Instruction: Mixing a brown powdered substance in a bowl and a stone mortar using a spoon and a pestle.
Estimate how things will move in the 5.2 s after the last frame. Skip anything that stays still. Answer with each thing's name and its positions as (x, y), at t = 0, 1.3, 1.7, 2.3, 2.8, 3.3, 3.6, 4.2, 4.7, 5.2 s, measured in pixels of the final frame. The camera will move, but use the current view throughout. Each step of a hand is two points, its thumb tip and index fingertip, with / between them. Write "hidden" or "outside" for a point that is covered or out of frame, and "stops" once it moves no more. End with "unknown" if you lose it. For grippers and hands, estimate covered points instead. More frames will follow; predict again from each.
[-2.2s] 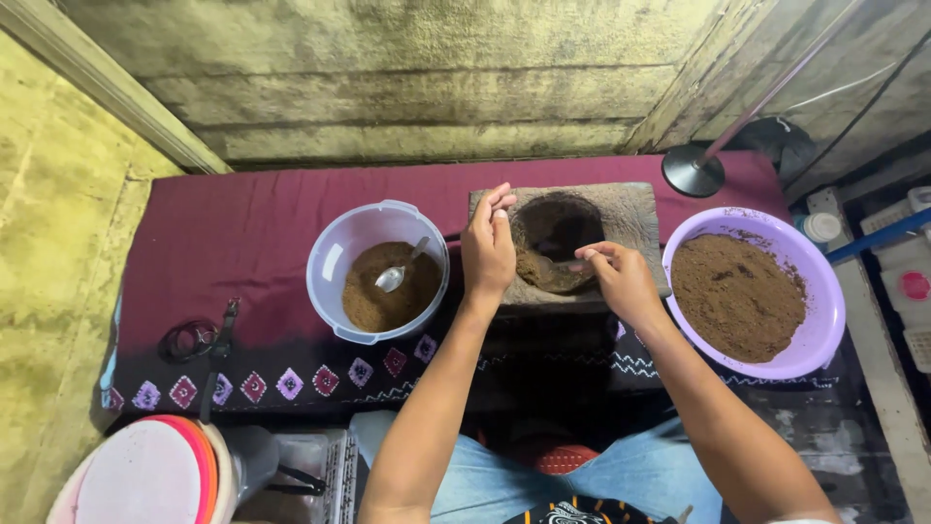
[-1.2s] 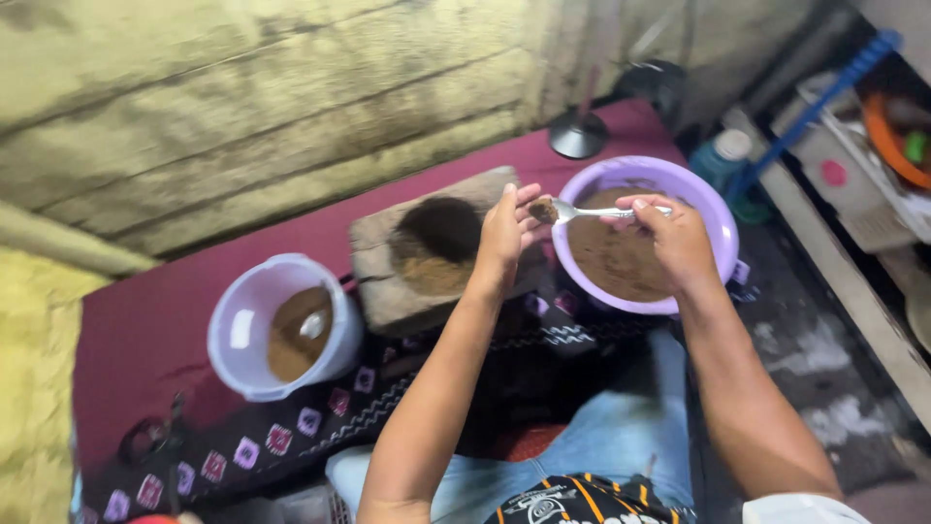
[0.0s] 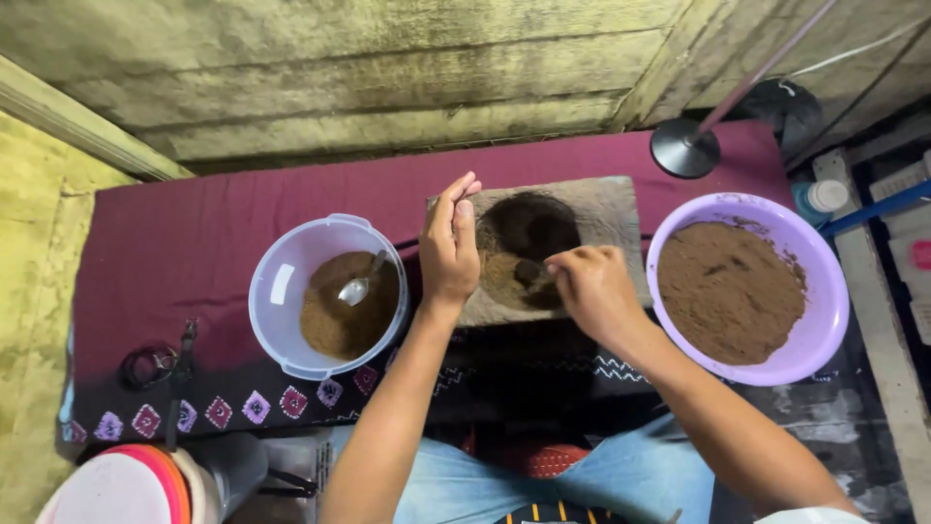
metal spoon: (544, 269) (530, 250) (548, 236) (540, 276) (534, 261) (668, 251) (829, 306) (622, 286) (520, 267) (527, 245)
left hand: (464, 203)/(472, 174) (449, 202)/(459, 176) (451, 204)/(461, 178) (471, 216)/(487, 188) (438, 215)/(461, 198) (578, 201)/(609, 210) (751, 225)/(740, 223) (540, 198)/(548, 161) (457, 198)/(466, 166) (463, 203)/(469, 168)
right hand: (555, 271)/(547, 266) (542, 263)/(535, 257) (568, 249)/(565, 249) (551, 269)/(545, 269) (575, 251)/(557, 245) (722, 252)/(707, 240) (870, 322)/(857, 308) (663, 302)/(648, 292) (534, 270)/(533, 267) (543, 260)/(542, 256)

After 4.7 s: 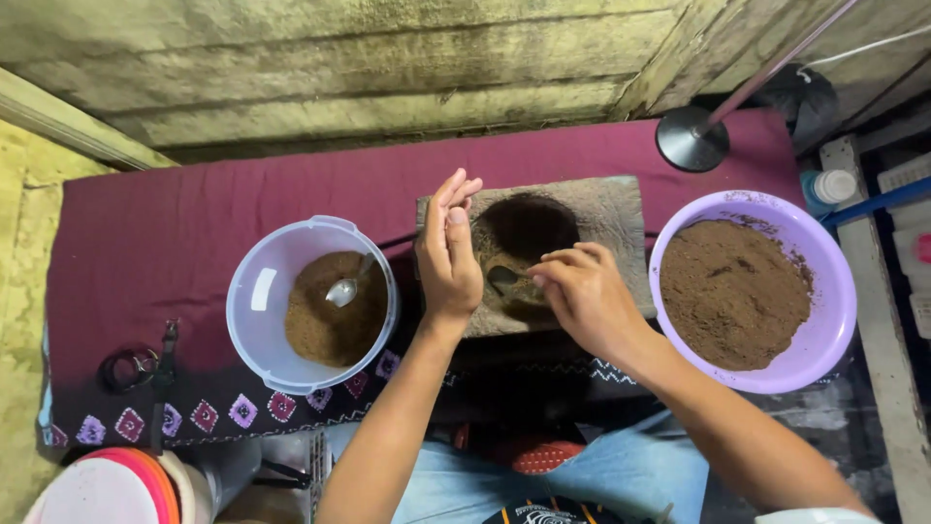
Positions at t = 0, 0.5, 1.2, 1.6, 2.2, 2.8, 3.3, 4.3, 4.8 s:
metal spoon: (521, 275) (528, 252) (535, 287) (533, 292) (608, 274) (801, 317) (618, 303) (541, 250) (525, 294)
left hand: (455, 210)/(464, 173) (460, 215)/(467, 175) (467, 218)/(476, 182) (453, 238)/(466, 216) (512, 224)/(537, 223) (793, 260)/(762, 244) (521, 222)/(529, 178) (432, 231)/(443, 196) (458, 240)/(472, 206)
right hand: (536, 279)/(535, 275) (546, 269)/(544, 263) (547, 287)/(543, 283) (552, 270)/(542, 275) (662, 275)/(637, 262) (826, 336)/(816, 325) (652, 325)/(641, 312) (560, 267)/(556, 261) (539, 292)/(532, 290)

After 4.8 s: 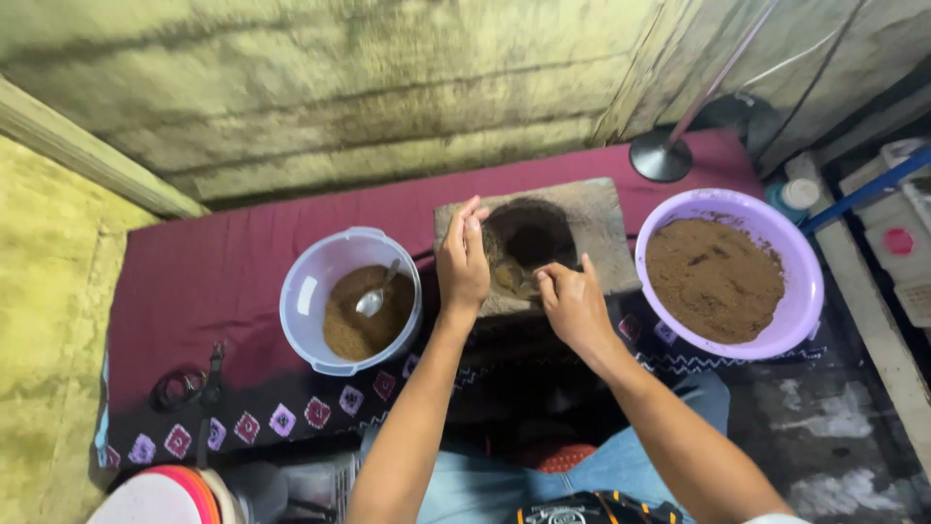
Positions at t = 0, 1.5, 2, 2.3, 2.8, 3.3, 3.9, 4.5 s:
metal spoon: (529, 281) (771, 285) (535, 282) (527, 242) (532, 265) (528, 256) (528, 269) (539, 280)
left hand: (472, 221)/(480, 198) (700, 234)/(696, 216) (485, 201)/(494, 175) (479, 205)/(486, 178) (476, 212)/(486, 186) (467, 213)/(473, 187) (470, 217)/(476, 191) (474, 219)/(482, 193)
right hand: (541, 276)/(535, 278) (793, 309)/(782, 300) (547, 283)/(542, 282) (544, 252)/(540, 248) (553, 268)/(550, 264) (547, 267)/(546, 264) (547, 265)/(541, 266) (553, 281)/(549, 280)

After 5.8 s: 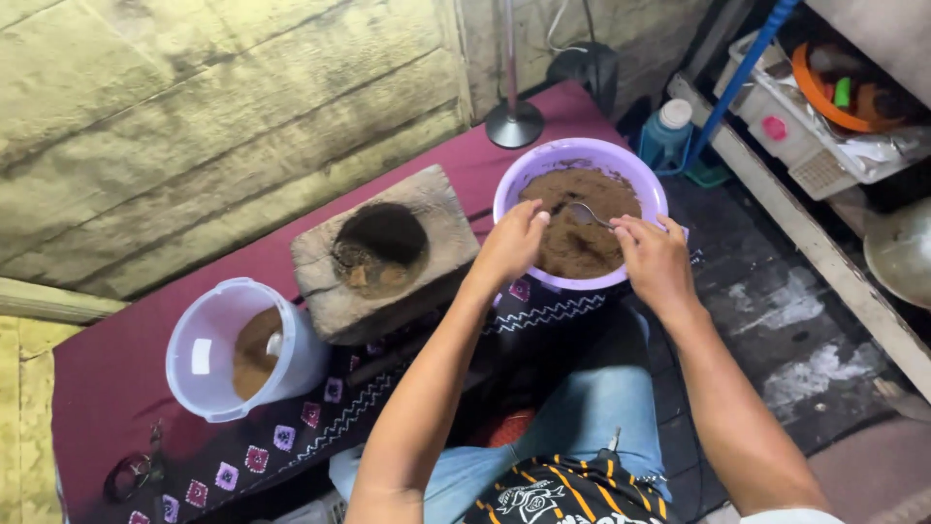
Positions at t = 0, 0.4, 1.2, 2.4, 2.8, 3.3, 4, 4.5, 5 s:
metal spoon: (594, 217) (474, 230) (393, 268) (413, 273) (392, 289) (388, 259) (614, 245) (596, 271) (590, 269)
left hand: (546, 214)/(543, 201) (375, 216)/(379, 192) (294, 258)/(301, 237) (297, 264)/(303, 241) (300, 268)/(304, 245) (338, 241)/(353, 237) (539, 230)/(533, 208) (508, 235)/(490, 221) (509, 235)/(500, 220)
right hand: (616, 229)/(611, 226) (504, 237)/(493, 231) (408, 268)/(406, 265) (424, 269)/(424, 267) (396, 279)/(395, 281) (422, 251)/(407, 246) (636, 257)/(626, 244) (615, 284)/(611, 281) (604, 277)/(597, 265)

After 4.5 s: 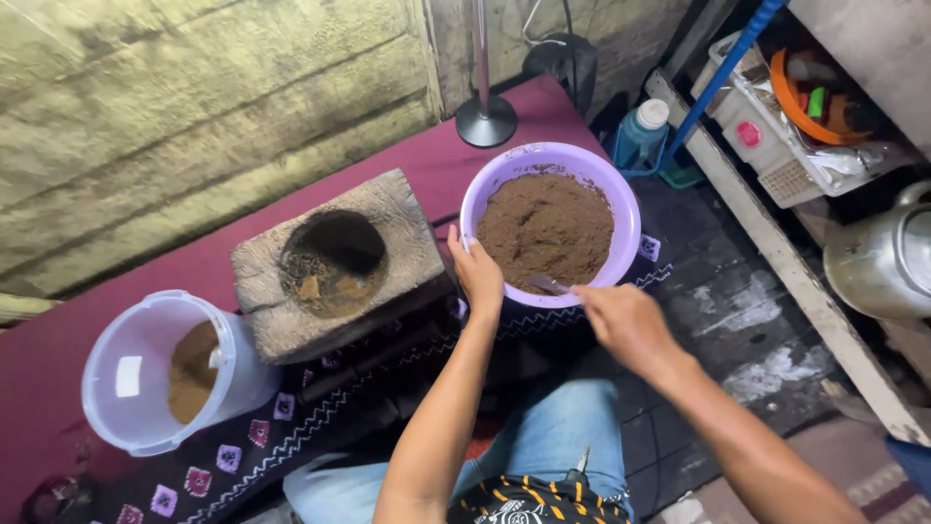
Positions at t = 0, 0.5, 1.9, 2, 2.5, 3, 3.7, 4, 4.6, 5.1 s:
metal spoon: (560, 288) (554, 286) (554, 246) (544, 218) (527, 271) (586, 236) (543, 207) (580, 190) (568, 233) (564, 232)
right hand: (579, 303)/(575, 299) (568, 295)/(562, 281) (565, 247)/(560, 246) (557, 223)/(549, 220) (538, 279)/(536, 273) (596, 239)/(592, 239) (553, 214)/(550, 214) (586, 195)/(588, 195) (578, 237)/(575, 236) (578, 231)/(573, 234)

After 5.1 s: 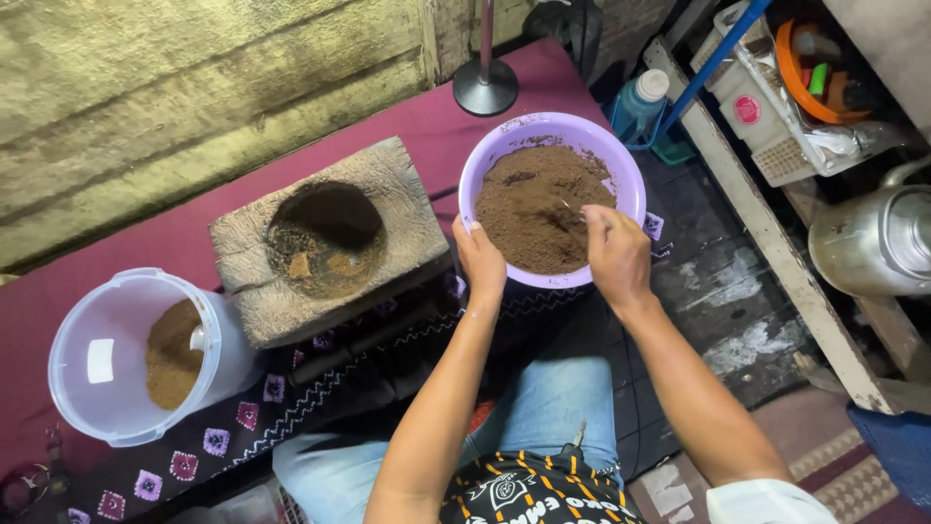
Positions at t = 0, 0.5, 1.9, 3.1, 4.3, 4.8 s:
metal spoon: (576, 211) (533, 255) (533, 223) (581, 241) (596, 206) (616, 205)
right hand: (592, 210)/(585, 213) (547, 265)/(545, 262) (549, 233)/(546, 233) (601, 252)/(594, 251) (607, 217)/(602, 214) (624, 201)/(627, 205)

